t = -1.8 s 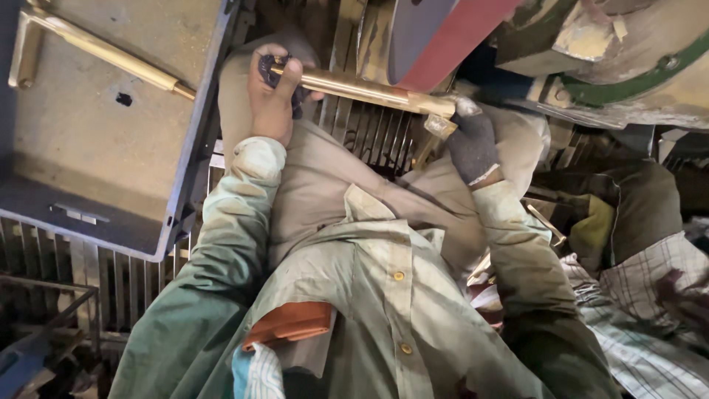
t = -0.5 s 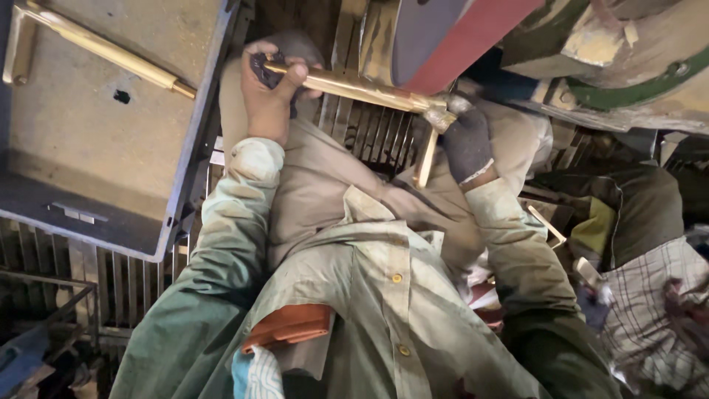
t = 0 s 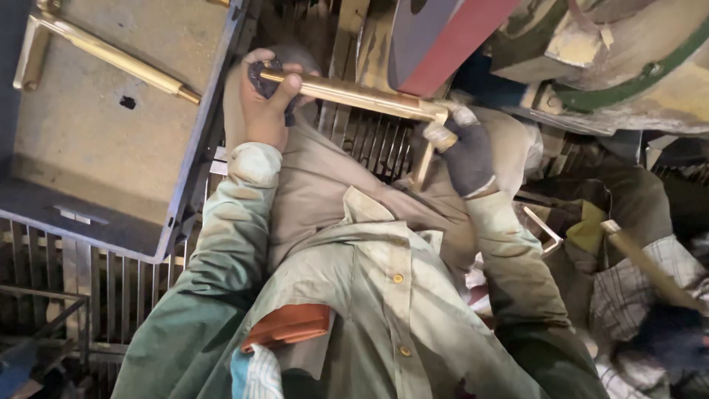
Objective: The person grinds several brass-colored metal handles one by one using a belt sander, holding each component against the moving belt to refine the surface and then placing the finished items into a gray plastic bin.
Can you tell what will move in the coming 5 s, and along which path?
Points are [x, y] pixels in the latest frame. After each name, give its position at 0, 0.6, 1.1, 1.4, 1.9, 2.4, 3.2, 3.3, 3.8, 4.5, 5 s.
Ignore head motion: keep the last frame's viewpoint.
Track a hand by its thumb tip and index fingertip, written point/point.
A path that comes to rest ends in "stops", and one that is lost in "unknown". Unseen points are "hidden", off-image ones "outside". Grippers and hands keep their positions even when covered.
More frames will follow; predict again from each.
L-shaped brass handle: [366, 98] [358, 95] [361, 97] [359, 107] [346, 93] [342, 91] [346, 87] [346, 88] [339, 88] [343, 88] [371, 96]
small dark cloth pad: [264, 80] [260, 79] [262, 84] [265, 98] [257, 92] [255, 88] [255, 87] [254, 89] [252, 84] [256, 87] [273, 102]
left hand: [296, 79]/[271, 54] [291, 70]/[264, 51] [290, 75]/[266, 55] [258, 71]/[254, 61] [254, 68]/[245, 53] [255, 60]/[247, 56] [246, 60]/[241, 48] [243, 60]/[239, 44] [246, 55]/[240, 49] [252, 62]/[244, 55] [296, 95]/[277, 80]
right hand: [432, 131]/[433, 112] [419, 118]/[424, 100] [438, 125]/[436, 109] [428, 144]/[439, 115] [392, 141]/[397, 121] [400, 165]/[393, 154] [402, 158]/[398, 142] [396, 150]/[397, 129] [391, 156]/[387, 138] [399, 154]/[391, 148] [409, 147]/[407, 129]

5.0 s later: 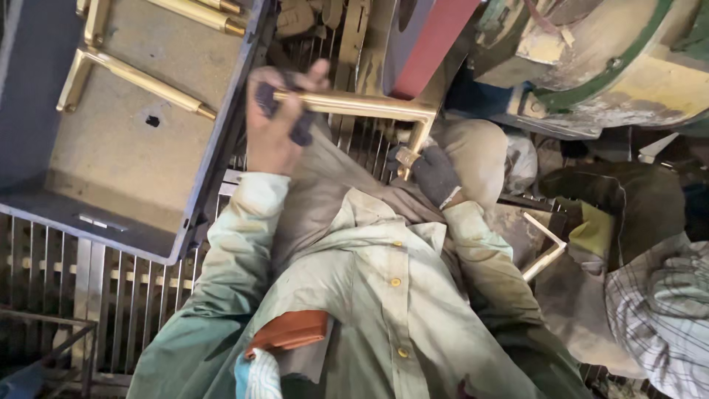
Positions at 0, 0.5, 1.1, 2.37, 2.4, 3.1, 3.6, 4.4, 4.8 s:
L-shaped brass handle: [363, 106] [412, 143] [419, 159] [404, 168] [405, 169] [472, 158] [552, 149] [579, 153] [531, 154]
small dark cloth pad: [279, 105] [434, 209] [431, 223] [350, 132] [349, 133] [363, 143] [427, 161] [444, 162] [428, 151]
left hand: [297, 98]/[282, 88] [420, 204]/[450, 203] [440, 234]/[450, 225] [359, 119]/[365, 105] [353, 115]/[360, 102] [362, 132]/[376, 123] [421, 152]/[436, 130] [418, 156]/[425, 145] [430, 139]/[439, 141]
right hand: [403, 156]/[401, 141] [429, 151]/[425, 144] [429, 184]/[420, 185] [416, 214]/[401, 199] [418, 213]/[403, 199] [450, 234]/[445, 218] [446, 184]/[466, 167] [451, 178]/[462, 168] [428, 197]/[431, 194]

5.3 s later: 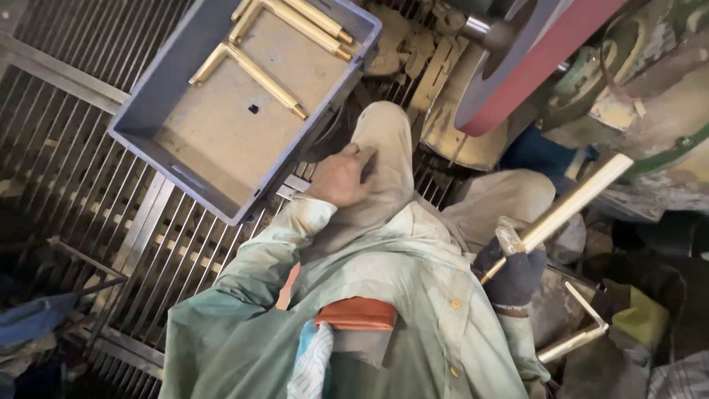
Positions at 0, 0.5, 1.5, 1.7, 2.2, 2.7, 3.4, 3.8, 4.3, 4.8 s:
L-shaped brass handle: [571, 206] [585, 195] [477, 206] [472, 201] [472, 193] [467, 175] [453, 179] [463, 180] [456, 177] [463, 176]
small dark cloth pad: [367, 168] [392, 164] [439, 155] [443, 166] stops
left hand: [375, 174]/[370, 156] [398, 173]/[393, 166] [454, 151]/[454, 153] [460, 154]/[462, 158] [449, 146]/[460, 158] [446, 151]/[456, 156] [438, 161]/[449, 164] [441, 155]/[452, 158] [436, 157]/[448, 160] [444, 148]/[455, 151]
right hand: [504, 232]/[503, 220] [524, 241]/[515, 239] [476, 257]/[464, 252] [472, 243]/[461, 238] [484, 230]/[484, 239] [459, 202]/[464, 191] [454, 174]/[449, 177] [464, 194]/[463, 204] [469, 171]/[460, 176] [467, 195]/[467, 207]

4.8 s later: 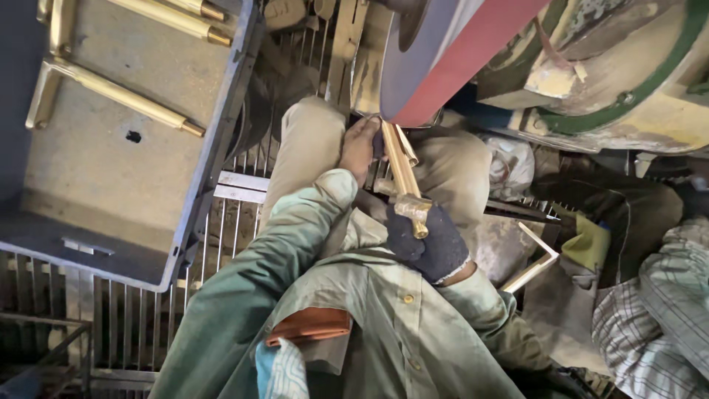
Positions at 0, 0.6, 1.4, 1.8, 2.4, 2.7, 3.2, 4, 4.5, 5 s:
small dark cloth pad: [378, 143] [376, 143] [373, 142] [374, 138] stops
left hand: [374, 120]/[387, 119] [374, 119]/[383, 119] [386, 149]/[381, 135] [386, 138]/[386, 127] [385, 138]/[384, 128] [388, 138]/[384, 129] [383, 137]/[380, 126] [383, 137]/[377, 125] [382, 131]/[379, 118] [381, 136]/[376, 126]
right hand: [405, 205]/[408, 218] [401, 178]/[406, 193] [415, 226]/[419, 241] [409, 191]/[409, 204] [404, 190]/[405, 204] [408, 193]/[408, 211] [411, 175]/[406, 191] [410, 173]/[407, 187] [409, 199]/[380, 188] [412, 181]/[408, 198]

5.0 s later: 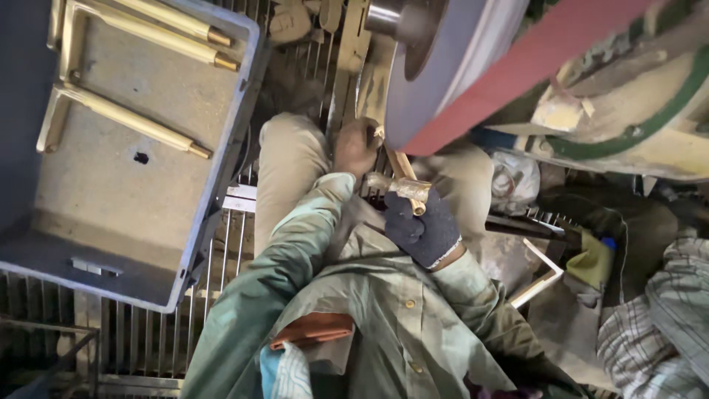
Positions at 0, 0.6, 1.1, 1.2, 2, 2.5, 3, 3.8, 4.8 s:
L-shaped brass handle: [401, 165] [402, 168] [402, 168] [404, 171] [401, 172] [421, 197] [432, 202] [451, 197] [429, 223]
small dark cloth pad: [370, 135] [370, 125] [373, 122] [374, 122] [374, 121] [371, 139] [365, 156] [366, 210] [352, 184]
left hand: [380, 136]/[374, 126] [381, 135]/[368, 116] [383, 133]/[374, 111] [383, 133]/[374, 110] [381, 134]/[373, 113] [391, 150]/[375, 127] [387, 161]/[386, 140] [397, 224]/[382, 209] [378, 183]/[378, 179]
right hand: [412, 187]/[409, 205] [411, 199]/[404, 211] [410, 204]/[391, 207] [406, 216]/[390, 217] [411, 196]/[398, 209] [428, 275]/[405, 258] [471, 281]/[468, 235] [532, 213]/[507, 201] [424, 215]/[414, 203]

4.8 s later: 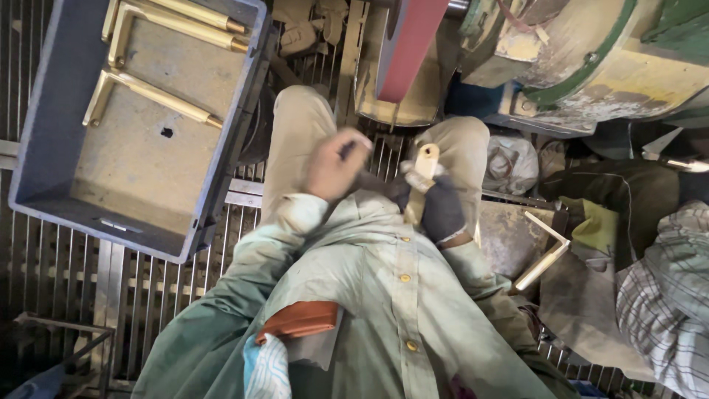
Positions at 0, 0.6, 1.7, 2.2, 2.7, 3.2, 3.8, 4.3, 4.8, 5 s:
L-shaped brass handle: [420, 186] [429, 168] [416, 140] [408, 140] [401, 141] [406, 149] [397, 140] [392, 133] [400, 144] [398, 140]
small dark cloth pad: [347, 150] [291, 153] [379, 128] [382, 134] stops
left hand: [369, 146]/[370, 145] [306, 159]/[299, 135] [380, 108]/[392, 118] [379, 113]/[392, 122] [376, 118]/[387, 128] [380, 111]/[391, 118] [374, 110]/[386, 115] [371, 115]/[382, 122] stops
right hand: [414, 177]/[405, 169] [428, 215]/[430, 213] [405, 175]/[403, 187] [392, 157]/[389, 170] [387, 154]/[382, 151] [397, 193]/[403, 188] [406, 153]/[418, 134] [392, 135]/[405, 117] [400, 166]/[420, 148] [397, 158]/[413, 138]

